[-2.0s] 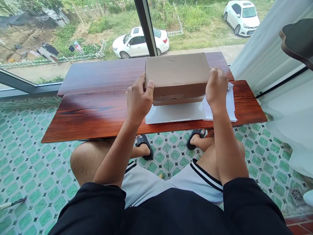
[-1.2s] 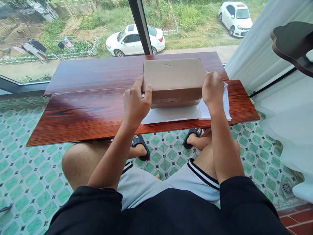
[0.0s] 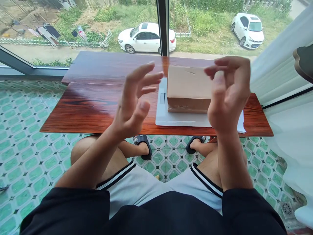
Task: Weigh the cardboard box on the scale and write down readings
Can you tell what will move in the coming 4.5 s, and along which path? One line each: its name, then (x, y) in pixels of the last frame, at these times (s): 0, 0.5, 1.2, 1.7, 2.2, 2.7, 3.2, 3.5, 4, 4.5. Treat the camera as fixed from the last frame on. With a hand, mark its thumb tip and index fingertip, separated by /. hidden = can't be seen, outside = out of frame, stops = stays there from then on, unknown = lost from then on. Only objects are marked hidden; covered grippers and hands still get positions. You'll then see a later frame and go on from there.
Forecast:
right hand: (222, 75)/(214, 65) (132, 141)/(122, 126) (156, 152)/(165, 142) (159, 153)/(162, 142) (164, 127)/(169, 126) (167, 125)/(169, 126) (167, 126)/(168, 124) (165, 125)/(168, 126) (165, 126)/(168, 125) (167, 124)/(169, 125)

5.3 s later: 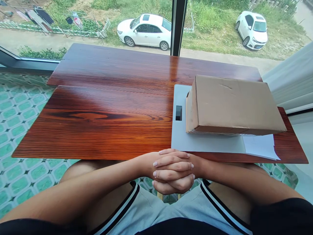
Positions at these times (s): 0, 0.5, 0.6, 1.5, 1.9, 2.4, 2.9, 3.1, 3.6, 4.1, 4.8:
left hand: (162, 150)/(152, 155) (165, 150)/(151, 158) (165, 150)/(150, 159) (160, 153)/(149, 159) (159, 153)/(149, 161) (159, 154)/(149, 160) (160, 152)/(151, 156) (160, 154)/(151, 157) (159, 154)/(153, 155) (159, 154)/(153, 154) (159, 153)/(149, 161)

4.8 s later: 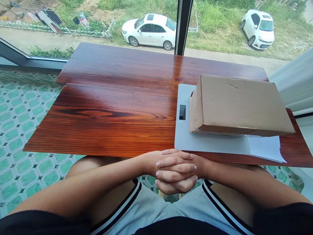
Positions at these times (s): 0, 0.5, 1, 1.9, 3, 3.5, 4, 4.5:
left hand: (163, 151)/(152, 159) (165, 150)/(152, 160) (164, 150)/(154, 159) (166, 153)/(154, 162) (167, 153)/(153, 163) (164, 153)/(153, 163) (163, 153)/(150, 164) (164, 152)/(154, 172)
right hand: (192, 155)/(200, 162) (191, 151)/(199, 162) (190, 153)/(199, 164) (192, 152)/(200, 164) (192, 153)/(201, 166) (191, 153)/(202, 166) (191, 155)/(202, 169) (192, 155)/(202, 169)

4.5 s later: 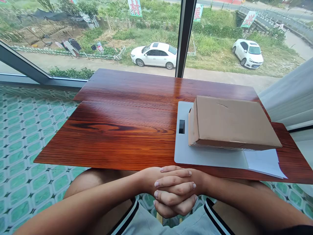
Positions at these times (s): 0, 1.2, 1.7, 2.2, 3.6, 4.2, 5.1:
left hand: (164, 165)/(155, 184) (169, 168)/(157, 187) (161, 171)/(154, 188) (165, 170)/(156, 187) (163, 168)/(156, 185) stops

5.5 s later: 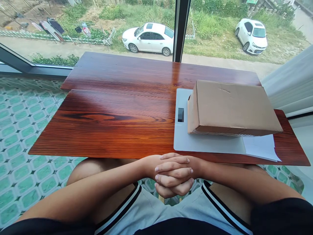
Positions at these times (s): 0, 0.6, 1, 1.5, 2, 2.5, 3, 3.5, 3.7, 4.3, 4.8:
left hand: (163, 155)/(153, 164) (164, 156)/(154, 168) (163, 155)/(154, 167) (163, 157)/(155, 159) (164, 155)/(154, 153) (166, 153)/(160, 150) (164, 155)/(152, 162) (162, 155)/(150, 162) (163, 156)/(150, 164) (164, 157)/(151, 166) (164, 153)/(154, 157)

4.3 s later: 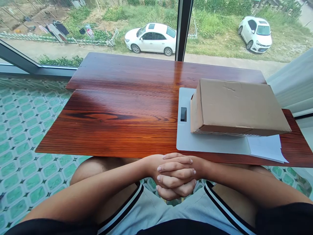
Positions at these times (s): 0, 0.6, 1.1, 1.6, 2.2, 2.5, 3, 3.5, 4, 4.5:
brown cardboard box: (237, 108) (237, 108) (237, 108) (237, 108) (237, 108) (237, 108) (237, 108) (224, 108) stops
left hand: (166, 157)/(154, 166) (167, 153)/(156, 157) (165, 157)/(167, 154) (183, 132)/(176, 133) (249, 179)/(280, 159) (226, 147)/(247, 116) (220, 136)/(219, 117) (193, 106)/(185, 87) (212, 120)/(195, 97) (214, 122)/(201, 101)
right hand: (192, 158)/(200, 169) (193, 157)/(201, 166) (183, 173)/(193, 169) (167, 202)/(189, 196) (246, 157)/(224, 121) outside/(306, 93) (308, 109)/(294, 85) (282, 108)/(276, 101) (279, 110)/(261, 110) (279, 109)/(259, 114)

